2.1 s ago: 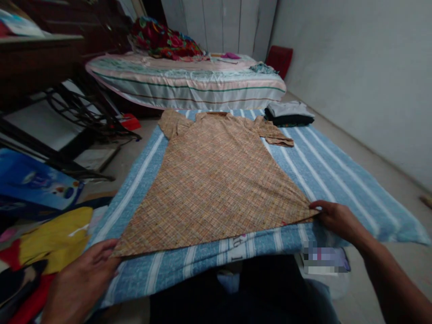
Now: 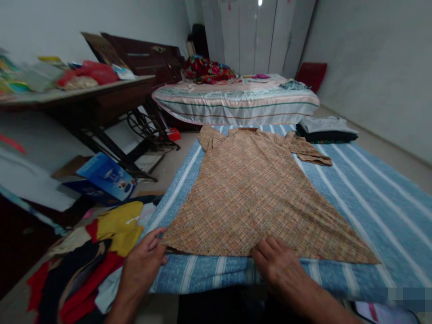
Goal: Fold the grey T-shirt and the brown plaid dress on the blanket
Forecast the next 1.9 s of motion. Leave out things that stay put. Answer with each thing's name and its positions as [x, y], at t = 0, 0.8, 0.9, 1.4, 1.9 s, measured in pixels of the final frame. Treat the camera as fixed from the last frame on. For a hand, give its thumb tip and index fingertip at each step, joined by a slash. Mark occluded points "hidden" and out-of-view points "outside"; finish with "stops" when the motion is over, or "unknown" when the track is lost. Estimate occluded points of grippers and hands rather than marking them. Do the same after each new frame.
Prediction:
right hand: [260, 262]/[255, 261] [251, 253]/[251, 252] [253, 251]/[251, 251] [258, 249]/[253, 250] [259, 254]/[255, 253]

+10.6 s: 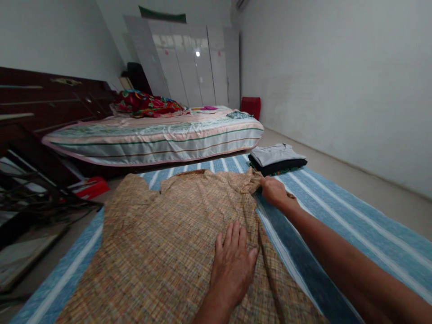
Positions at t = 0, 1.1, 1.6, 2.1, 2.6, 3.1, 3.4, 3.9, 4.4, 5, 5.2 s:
brown plaid dress: hidden [193, 253] [195, 260] [194, 281] [194, 299] [198, 300] [200, 301] [200, 310] [196, 300] stops
left hand: [254, 249]/[244, 228] [254, 249]/[247, 228] [258, 248]/[249, 228] [260, 249]/[250, 228] outside/[279, 280] outside/[287, 291] outside/[292, 293] outside/[301, 291] outside/[310, 301] outside outside

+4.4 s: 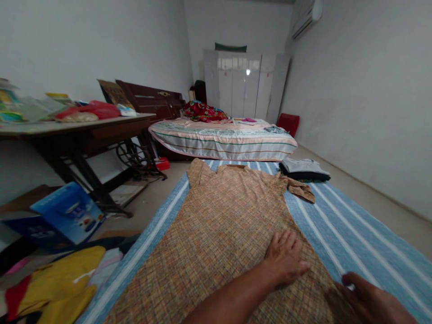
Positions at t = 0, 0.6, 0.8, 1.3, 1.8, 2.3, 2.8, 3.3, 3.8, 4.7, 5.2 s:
brown plaid dress: [231, 237] [231, 237] [231, 237] [231, 237] [234, 210] [232, 203] [233, 199] [232, 198] [233, 195] stops
left hand: [313, 265]/[301, 241] [288, 284]/[280, 252] [278, 269]/[275, 246] [206, 197]/[207, 195] [191, 172]/[190, 174] [179, 177]/[178, 179] [190, 175]/[189, 171] [197, 172]/[196, 173] [220, 176]/[217, 172] [233, 185]/[231, 179] [236, 188]/[234, 183]
right hand: [330, 278]/[330, 283] [280, 244]/[282, 230] [280, 248]/[279, 238] [233, 217]/[237, 207] [215, 219]/[223, 206] [215, 218]/[222, 205] [215, 219]/[221, 206] [213, 217]/[221, 204] [213, 214]/[222, 204] stops

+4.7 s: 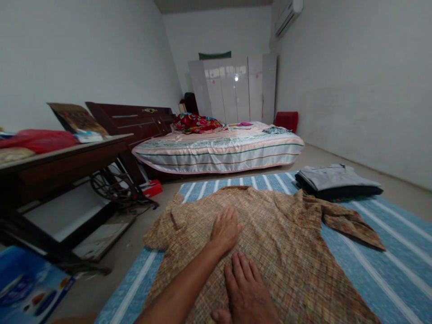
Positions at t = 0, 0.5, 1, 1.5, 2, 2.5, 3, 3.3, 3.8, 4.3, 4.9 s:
brown plaid dress: [242, 259] [242, 259] [242, 259] [242, 259] [242, 259] [242, 259] [248, 282] [248, 287] [245, 292] [244, 277] [244, 277]
left hand: [240, 224]/[236, 213] [246, 231]/[241, 218] [245, 233]/[242, 220] [235, 231]/[233, 219] [202, 235]/[198, 227] [220, 218]/[217, 212] [166, 258]/[162, 267] [164, 272]/[162, 278] [167, 268]/[170, 269] [172, 272]/[181, 256] [191, 260]/[186, 243]

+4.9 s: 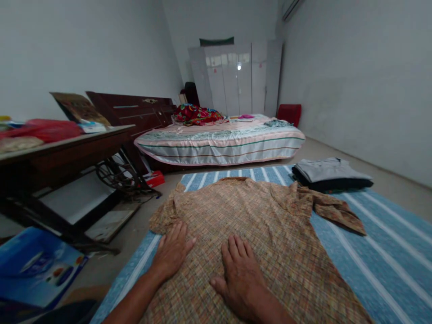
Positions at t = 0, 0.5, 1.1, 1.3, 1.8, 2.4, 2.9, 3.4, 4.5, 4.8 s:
brown plaid dress: [242, 252] [242, 252] [242, 252] [242, 252] [242, 252] [229, 236] stops
left hand: [191, 240]/[186, 226] [241, 215]/[238, 207] unknown
right hand: [211, 279]/[222, 245] [210, 278]/[221, 241] [216, 276]/[218, 240] [222, 272]/[217, 245] [252, 211]/[251, 216] [263, 185]/[268, 187] [268, 182]/[271, 180] [275, 185]/[278, 187] [286, 188]/[290, 188] [285, 191]/[289, 191]

